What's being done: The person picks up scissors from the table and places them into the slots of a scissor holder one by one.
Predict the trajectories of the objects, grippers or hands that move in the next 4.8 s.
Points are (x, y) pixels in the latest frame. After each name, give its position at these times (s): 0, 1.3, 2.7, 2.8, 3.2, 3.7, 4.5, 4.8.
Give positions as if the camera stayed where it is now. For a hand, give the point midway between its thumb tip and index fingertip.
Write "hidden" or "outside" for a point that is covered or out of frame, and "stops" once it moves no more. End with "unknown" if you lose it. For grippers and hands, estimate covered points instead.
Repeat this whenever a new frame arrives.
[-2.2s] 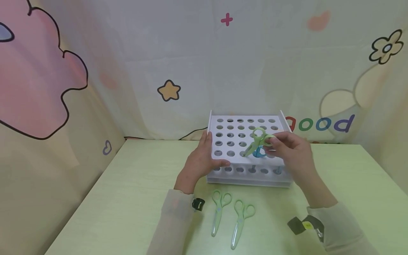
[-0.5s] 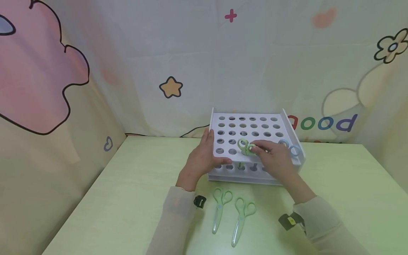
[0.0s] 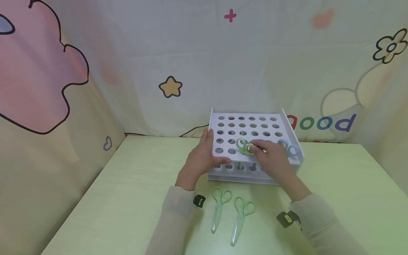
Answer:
light green scissors: (240, 217) (240, 217) (240, 217) (240, 217) (241, 217) (247, 217) (258, 211) (262, 210)
right hand: (249, 145) (253, 149) (248, 193) (248, 196) (247, 202) (255, 204) (261, 192) (262, 190)

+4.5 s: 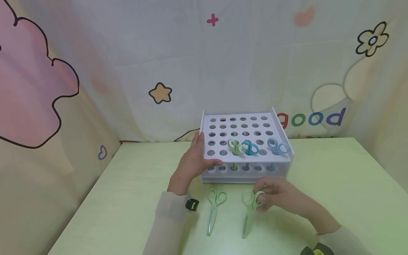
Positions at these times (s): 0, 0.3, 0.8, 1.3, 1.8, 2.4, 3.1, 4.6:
light green scissors: (251, 210) (254, 209) (260, 189) (265, 170) (278, 145) (293, 135) (294, 131) (284, 127)
right hand: (254, 191) (255, 189) (261, 172) (270, 156) (286, 133) (296, 125) (300, 120) (289, 120)

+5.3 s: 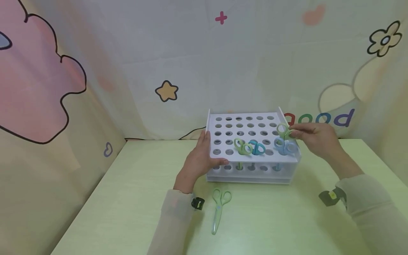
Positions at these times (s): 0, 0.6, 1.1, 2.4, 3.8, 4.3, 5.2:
light green scissors: (242, 148) (242, 148) (242, 148) (242, 148) (242, 131) (229, 148) (229, 148)
right hand: (286, 131) (281, 136) (283, 130) (267, 162) (250, 131) (239, 148) (228, 183)

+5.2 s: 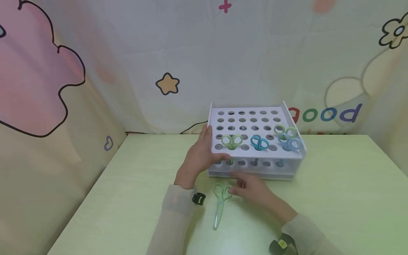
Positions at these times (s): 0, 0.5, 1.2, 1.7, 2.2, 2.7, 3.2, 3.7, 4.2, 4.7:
light green scissors: (221, 203) (221, 202) (221, 195) (231, 182) (242, 174) (252, 155) (257, 141) (263, 125) stops
right hand: (229, 178) (227, 188) (232, 183) (240, 168) (248, 158) (258, 145) (267, 132) (276, 119) (276, 118) (272, 121)

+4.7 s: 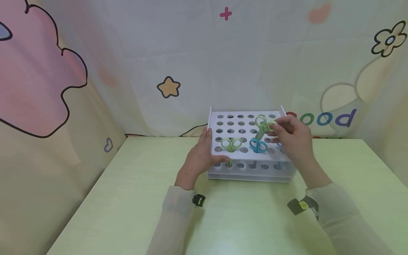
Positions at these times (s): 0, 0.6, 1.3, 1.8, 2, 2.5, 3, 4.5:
light green scissors: (263, 127) (258, 130) (256, 135) stops
left hand: (221, 142) (220, 142) (220, 142) (221, 142) (221, 142) (220, 142) (220, 142) (196, 154)
right hand: (270, 124) (264, 127) (279, 124) (291, 131) (287, 139) (283, 144) stops

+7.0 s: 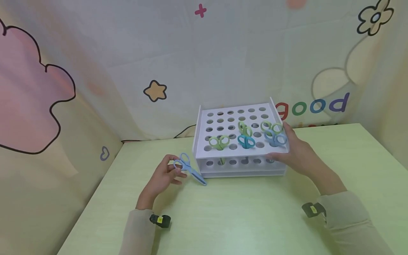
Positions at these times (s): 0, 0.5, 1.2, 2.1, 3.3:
light blue scissors: (190, 169) (185, 169) (185, 166) (191, 133) (204, 123)
left hand: (184, 162) (181, 156) (183, 150) (184, 124) (198, 116)

